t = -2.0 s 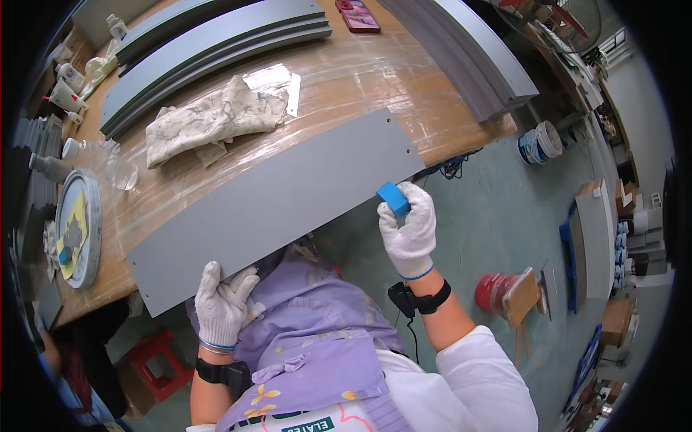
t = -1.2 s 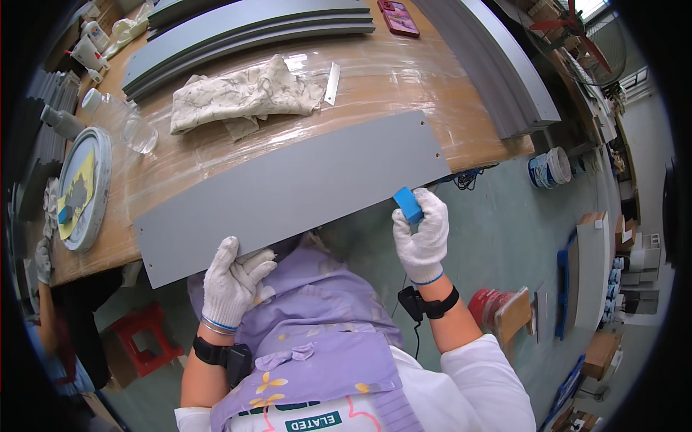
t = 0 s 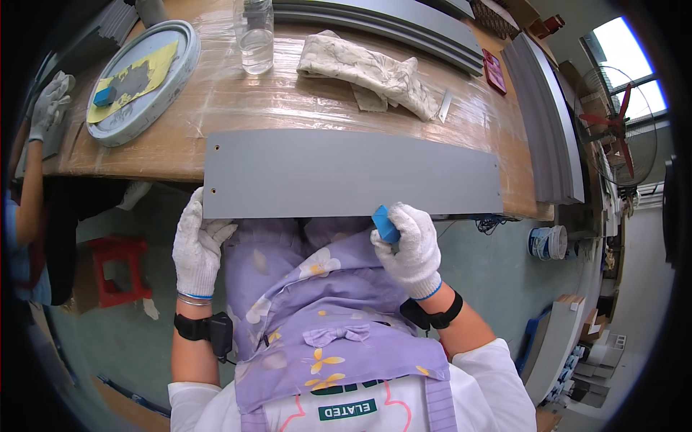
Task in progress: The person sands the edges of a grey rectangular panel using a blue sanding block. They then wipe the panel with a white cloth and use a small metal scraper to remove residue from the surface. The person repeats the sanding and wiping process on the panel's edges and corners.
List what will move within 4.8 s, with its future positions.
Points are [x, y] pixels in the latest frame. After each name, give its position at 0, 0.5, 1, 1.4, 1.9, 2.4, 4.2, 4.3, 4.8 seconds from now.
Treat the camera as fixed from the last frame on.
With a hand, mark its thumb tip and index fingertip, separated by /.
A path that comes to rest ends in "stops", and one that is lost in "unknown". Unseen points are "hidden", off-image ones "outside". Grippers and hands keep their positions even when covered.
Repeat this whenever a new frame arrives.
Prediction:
grey rectangular panel: [357, 174] [338, 170] [317, 174] [302, 172] [295, 177] [305, 179] [368, 174] stops
blue sanding block: [385, 225] [353, 227] [317, 225] [286, 225] [244, 225] [239, 225] [509, 225] [493, 221] [507, 219]
left hand: [188, 206]/[204, 187] [204, 204]/[214, 185] [212, 202]/[220, 186] [199, 200]/[223, 187] [185, 196]/[232, 186] [185, 197]/[232, 188] [194, 192]/[188, 170] stops
right hand: [377, 234]/[391, 211] [354, 238]/[352, 214] [323, 239]/[307, 208] [295, 240]/[272, 211] [257, 241]/[227, 212] [249, 240]/[222, 210] [496, 222]/[516, 219] [488, 223]/[508, 218] [503, 217]/[518, 215]

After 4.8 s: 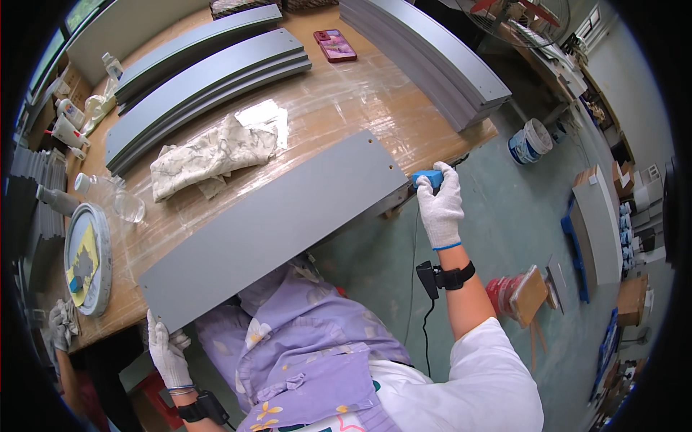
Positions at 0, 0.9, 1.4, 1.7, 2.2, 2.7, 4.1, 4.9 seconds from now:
grey rectangular panel: [276, 226] [271, 227] [264, 235] [258, 236] [250, 235] [241, 233] [253, 261] [274, 203]
blue sanding block: [427, 179] [304, 262] [280, 277] [277, 277] [191, 334] [161, 357] [80, 275] [82, 277]
left hand: [157, 322]/[149, 308] [159, 321]/[153, 304] [162, 322]/[156, 304] [163, 322]/[160, 302] [170, 320]/[166, 303] [150, 331]/[174, 305] [183, 323]/[185, 310] [175, 317]/[165, 300]
right hand: [420, 180]/[439, 166] [308, 270]/[311, 245] [295, 275]/[290, 255] [301, 275]/[285, 258] [229, 323]/[197, 313] [192, 342]/[165, 335] [112, 290]/[95, 270] [307, 294]/[297, 299]

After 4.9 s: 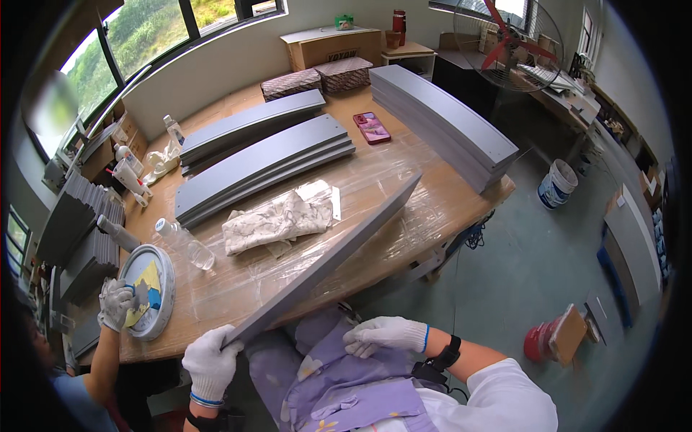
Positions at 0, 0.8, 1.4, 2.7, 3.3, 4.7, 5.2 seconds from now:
grey rectangular panel: [330, 262] [435, 143] [446, 102] stops
grey rectangular panel: [259, 159] [259, 159] [259, 159] [259, 159] [250, 168] [298, 300] [267, 310]
stained white cloth: [277, 221] [277, 221] [277, 221] [277, 221] [277, 221] [271, 227] [302, 194]
left hand: [238, 346]/[231, 331] [446, 239]/[436, 219] [297, 303]/[297, 294] [142, 265]/[139, 258] [179, 222]/[180, 218] [219, 345]/[225, 340] [219, 353]/[228, 349]
right hand: [355, 335]/[346, 342] [505, 213]/[495, 206] [504, 125]/[501, 123] [396, 136]/[401, 131] [342, 141]/[354, 135] [306, 227]/[301, 196] [287, 190]/[286, 176]

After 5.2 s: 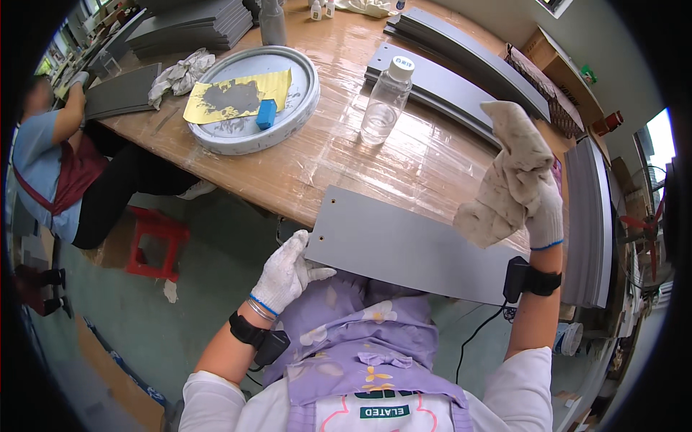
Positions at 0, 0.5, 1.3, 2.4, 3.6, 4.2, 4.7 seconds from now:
grey rectangular panel: [416, 248] [456, 263] [459, 260] [439, 259] [408, 248] [429, 251] [418, 247]
stained white cloth: [508, 178] [391, 216] [378, 240] [551, 310] [469, 268] [454, 178] [454, 178]
left hand: [303, 233]/[319, 238] [275, 222]/[332, 228] [305, 218]/[309, 199] [302, 220]/[295, 196] [296, 235]/[315, 232] [302, 241]/[310, 243] [304, 246]/[318, 250]
right hand: [518, 172]/[521, 158] [407, 244]/[416, 205] [358, 257]/[352, 227] [563, 302]/[568, 296] [470, 276]/[467, 252] [471, 190]/[486, 161] [513, 208]/[521, 212]

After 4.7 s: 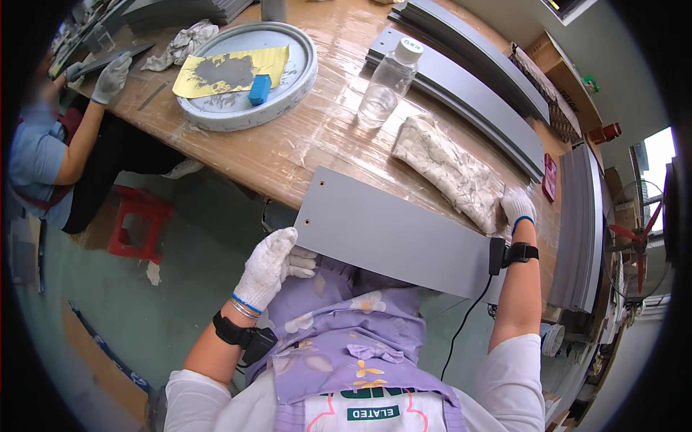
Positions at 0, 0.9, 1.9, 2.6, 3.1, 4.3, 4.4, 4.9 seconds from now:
grey rectangular panel: [405, 238] [420, 233] [401, 233] [402, 230] [402, 230] [425, 239] [425, 239] [416, 240]
small metal scraper blade: hidden [318, 208] [310, 239] [309, 240] [308, 242] [353, 208] [364, 200] hidden
left hand: [286, 234]/[301, 238] [306, 244]/[318, 238] [307, 249]/[318, 238] [307, 249]/[318, 239] [308, 249]/[319, 240] [290, 256]/[286, 240] [277, 256]/[274, 243] [284, 241]/[297, 236]
right hand: [501, 201]/[508, 206] [341, 216]/[326, 197] [342, 255]/[318, 227] [343, 256]/[316, 229] [340, 258]/[314, 232] [364, 227]/[360, 211] [373, 222]/[371, 206] [345, 204]/[343, 178]

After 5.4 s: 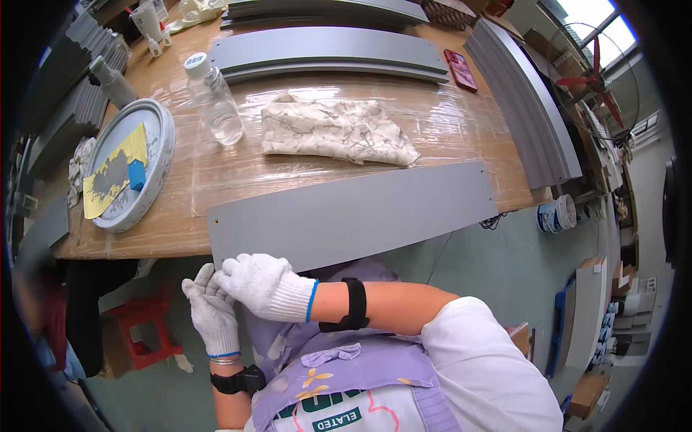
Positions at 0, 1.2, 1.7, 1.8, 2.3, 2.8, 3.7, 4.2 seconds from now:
grey rectangular panel: [355, 217] [382, 209] [367, 217] [368, 217] [353, 217] [345, 218] stops
small metal scraper blade: hidden [492, 196] [474, 180] [492, 184] hidden hidden hidden [424, 112]
left hand: [182, 283]/[209, 266] [190, 257]/[199, 252] [204, 257]/[223, 261] [208, 256]/[227, 260] [186, 279]/[210, 270] [176, 281]/[215, 267] [176, 228]/[155, 210] [244, 100]/[198, 77]
right hand: [244, 277]/[232, 260] [498, 210]/[499, 199] [474, 196]/[477, 184] [485, 199]/[490, 187] [288, 273]/[272, 262] [267, 279]/[248, 264] [404, 104]/[405, 88] [306, 131]/[286, 105]

